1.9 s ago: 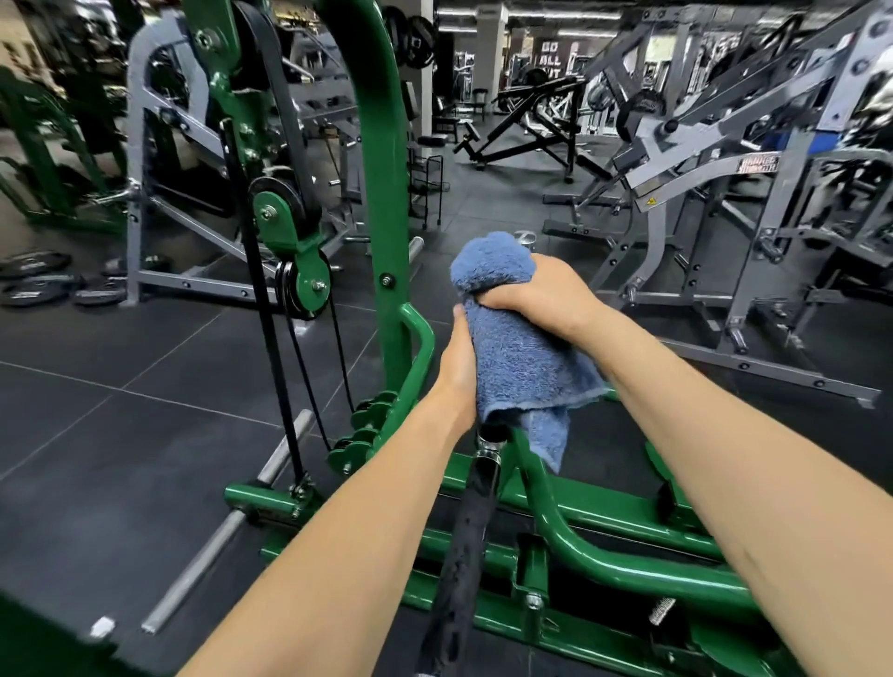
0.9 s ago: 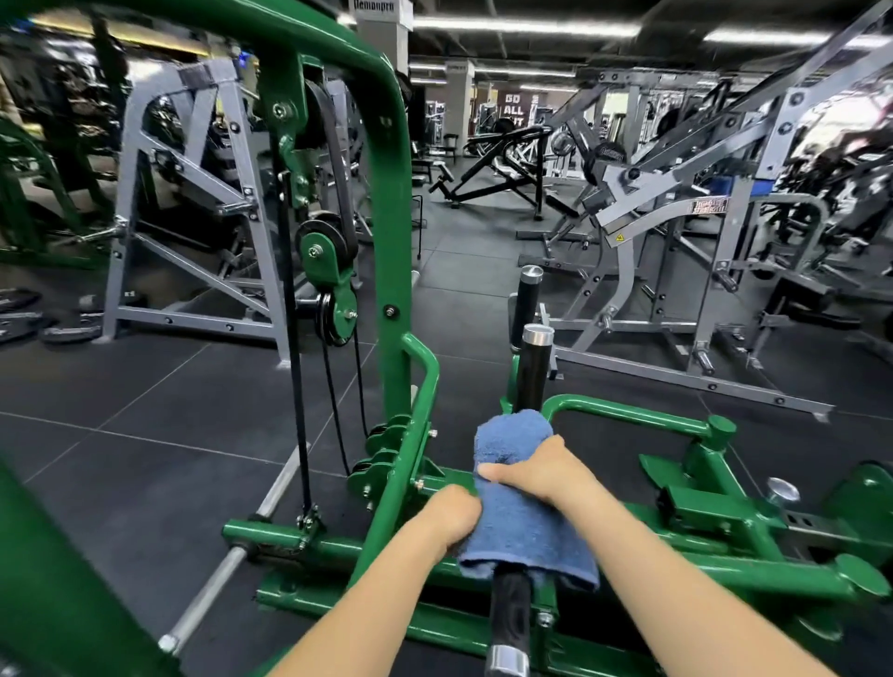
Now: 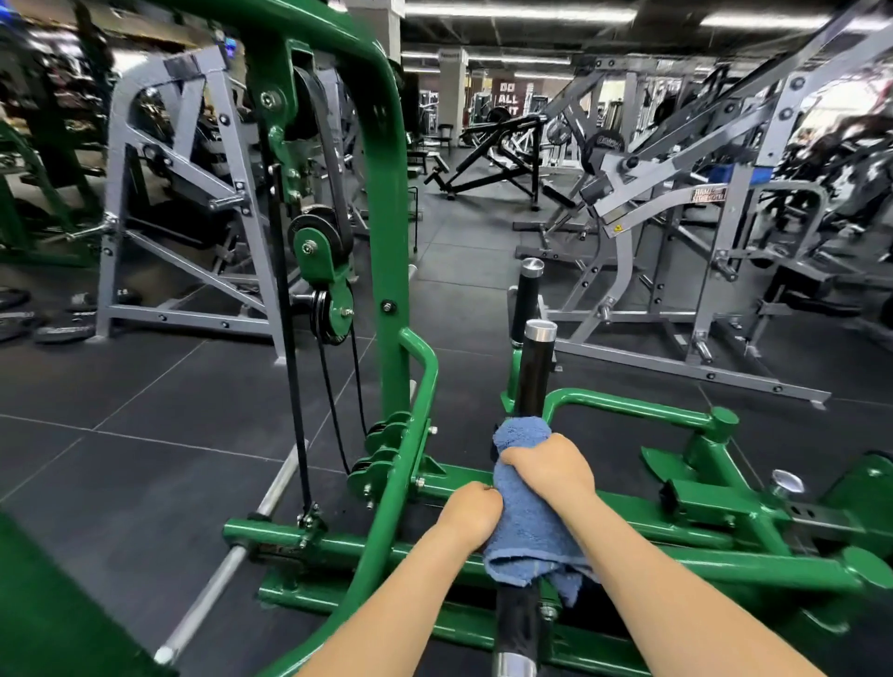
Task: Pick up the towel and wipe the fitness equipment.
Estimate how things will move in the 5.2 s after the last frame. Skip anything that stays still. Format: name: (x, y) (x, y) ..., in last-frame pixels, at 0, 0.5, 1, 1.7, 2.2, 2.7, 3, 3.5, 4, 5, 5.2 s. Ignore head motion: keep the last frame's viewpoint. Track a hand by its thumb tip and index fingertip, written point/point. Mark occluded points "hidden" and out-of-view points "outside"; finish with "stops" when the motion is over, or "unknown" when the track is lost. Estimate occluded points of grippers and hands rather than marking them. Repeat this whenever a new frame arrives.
blue towel: (530, 514) (593, 483) (562, 500) (581, 497) (568, 496) (597, 528) (562, 549) (594, 578) (566, 511) (576, 530) (570, 507)
black L-shaped machine handle with chrome caps: (525, 475) (522, 459) (515, 460) (520, 459) (516, 459) (523, 457) (526, 476) (532, 467) (532, 460) (535, 473) (534, 464)
left hand: (490, 495)/(498, 517) (546, 487)/(520, 485) (520, 481)/(504, 478) (521, 477)/(513, 478) (520, 480)/(508, 477) (543, 509)/(490, 463) (523, 534)/(496, 559) (550, 607)/(522, 565) (530, 612)/(494, 603) (527, 635)/(506, 610) (528, 630)/(505, 605)
right hand: (506, 455)/(523, 460) (573, 427)/(580, 417) (550, 482)/(515, 436) (564, 483)/(544, 460) (551, 477)/(527, 448) (565, 487)/(562, 466) (516, 487)/(533, 470) (504, 535)/(524, 493) (478, 459)/(514, 445) (501, 479)/(520, 446) (495, 465)/(515, 439)

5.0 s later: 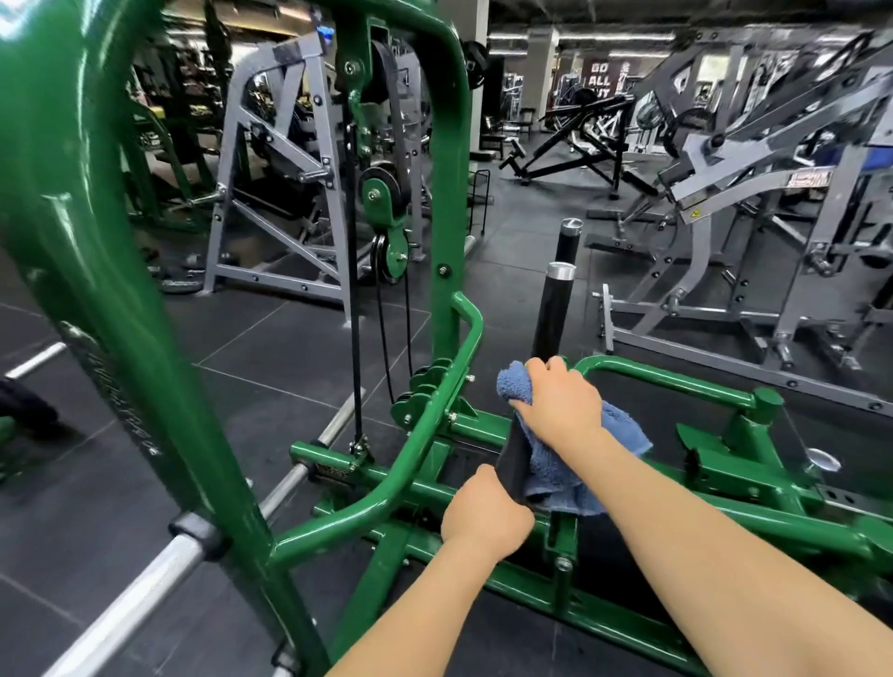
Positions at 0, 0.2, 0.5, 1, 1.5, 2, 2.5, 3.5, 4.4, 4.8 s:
blue towel: (572, 444) (571, 428) (573, 444) (541, 423) (558, 465) (554, 516) (526, 501) (558, 499) (533, 433) (475, 452)
left hand: (514, 509)/(501, 492) (516, 506)/(501, 489) (520, 502)/(502, 490) (517, 502)/(502, 496) (531, 518)/(525, 500) (509, 540)/(494, 534) (505, 517)/(500, 504) (535, 446)/(508, 451) (542, 367)/(537, 370) (501, 414)/(491, 389)
right hand: (511, 395)/(533, 371) (509, 386)/(529, 367) (494, 435)/(494, 422) (498, 381)/(509, 373) (489, 438)/(497, 404) (483, 487)/(475, 439) (491, 477)/(499, 431) (548, 410)/(543, 420) (523, 319)/(525, 352) (534, 401)/(535, 403)

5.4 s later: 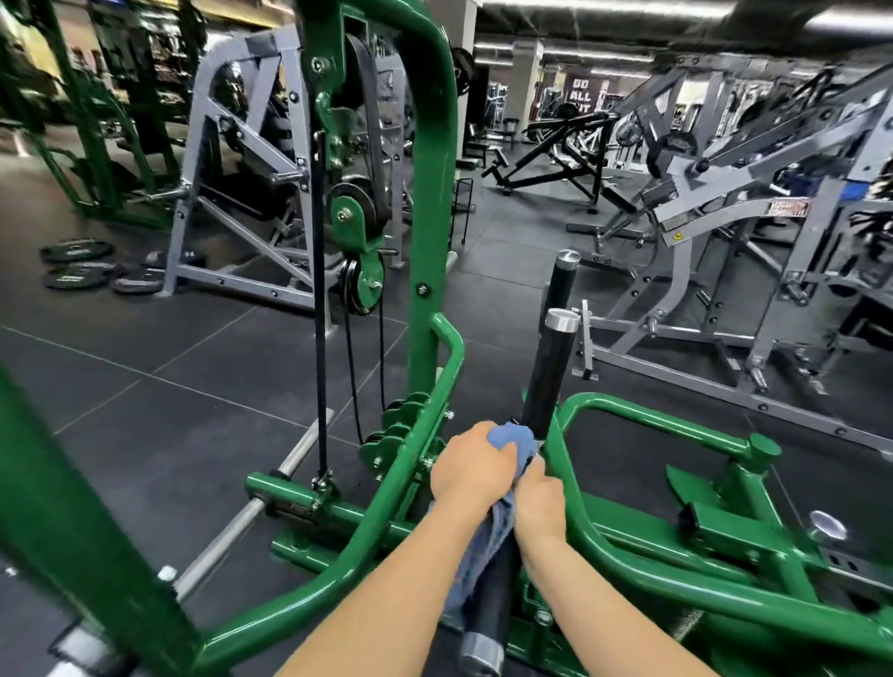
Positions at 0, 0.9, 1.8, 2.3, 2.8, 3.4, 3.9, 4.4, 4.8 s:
blue towel: (488, 516) outside outside outside outside (449, 617) (445, 569) (464, 493) (447, 544)
black L-shaped machine handle with chrome caps: (527, 449) (528, 451) (526, 449) (533, 465) (534, 456) (534, 453) (529, 450) (533, 439) (538, 466)
left hand: (499, 445)/(502, 451) (474, 598)/(449, 585) (485, 571)/(476, 550) outside/(459, 624) outside (460, 576)/(438, 525) (514, 533)/(512, 472) (533, 474)/(535, 436) (516, 543)/(530, 503)
right hand: (536, 461)/(519, 487) (545, 459)/(550, 484) (523, 470)/(516, 503) (482, 517)/(511, 536) (487, 506)/(499, 528) (484, 503)/(501, 528) (533, 494)/(536, 499) (550, 487)/(519, 517) (544, 540)/(534, 569)

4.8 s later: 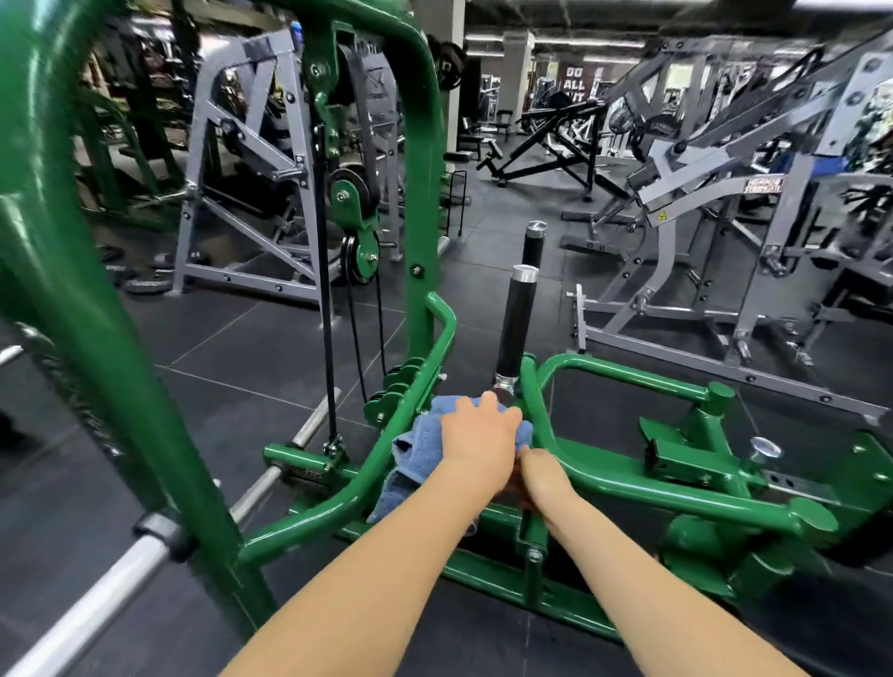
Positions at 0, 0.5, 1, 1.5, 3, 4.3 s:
blue towel: (433, 447) (430, 543) (606, 555) (513, 418) (540, 471) (331, 482)
black L-shaped machine handle with chrome caps: (504, 385) (543, 411) (560, 404) (516, 383) (511, 389) (511, 377)
left hand: (486, 442)/(498, 415) (495, 540)/(507, 492) (615, 502)/(563, 433) (485, 474)/(456, 443) (497, 505)/(477, 487) (316, 524)/(309, 510)
right hand: (513, 449)/(505, 469) (551, 540)/(569, 544) (584, 471)/(551, 479) (487, 438)/(484, 420) (485, 421)/(509, 423) (365, 505)/(313, 482)

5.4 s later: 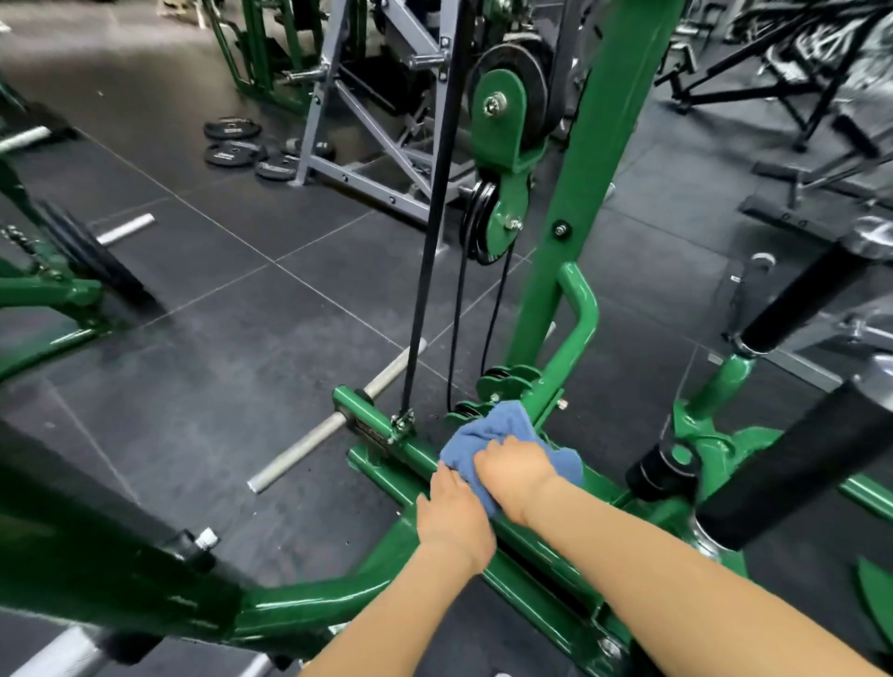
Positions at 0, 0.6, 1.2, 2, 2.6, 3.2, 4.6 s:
blue towel: (502, 449) (539, 396) (548, 411) (505, 430) (465, 505) (384, 560) (349, 626)
left hand: (481, 517)/(468, 458) (469, 501)/(462, 442) (462, 501)/(462, 441) (439, 554)/(415, 537) (427, 578)/(405, 540) (284, 589)/(299, 552) (278, 634)/(284, 566)
right hand: (493, 468)/(490, 461) (527, 440)/(520, 404) (542, 445)/(548, 391) (484, 466)/(472, 435) (452, 542)/(439, 501) (323, 629)/(323, 574) (289, 643)/(371, 591)

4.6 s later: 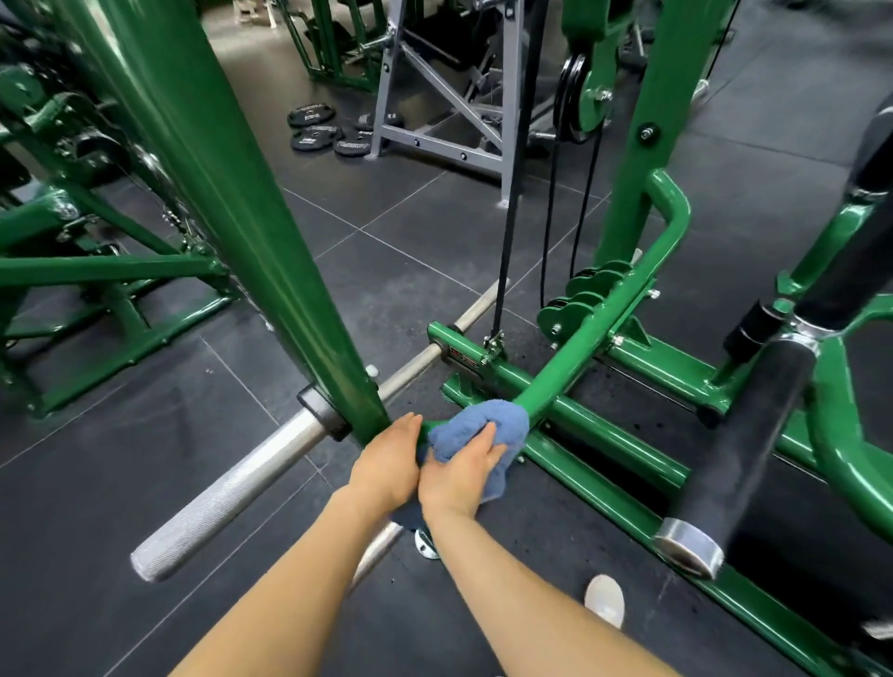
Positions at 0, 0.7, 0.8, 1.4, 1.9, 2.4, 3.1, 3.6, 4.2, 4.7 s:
blue towel: (477, 444) (566, 384) (574, 380) (572, 399) (554, 410) (505, 435) (443, 452) (533, 443) (555, 414) (631, 612)
left hand: (425, 446)/(422, 406) (535, 428)/(517, 393) (534, 417)/(514, 395) (532, 410)/(513, 403) (528, 419)/(521, 391) (452, 464)/(444, 412) (411, 442)/(414, 393) (474, 438)/(486, 398) (499, 429)/(507, 396) (557, 573)/(554, 523)
right hand: (435, 449)/(492, 424) (556, 388)/(558, 358) (569, 378)/(573, 345) (576, 380)/(586, 361) (545, 417)/(546, 399) (472, 474)/(515, 421) (414, 503)/(440, 438) (525, 461)/(508, 403) (542, 421)/(532, 370) (590, 610)/(581, 566)

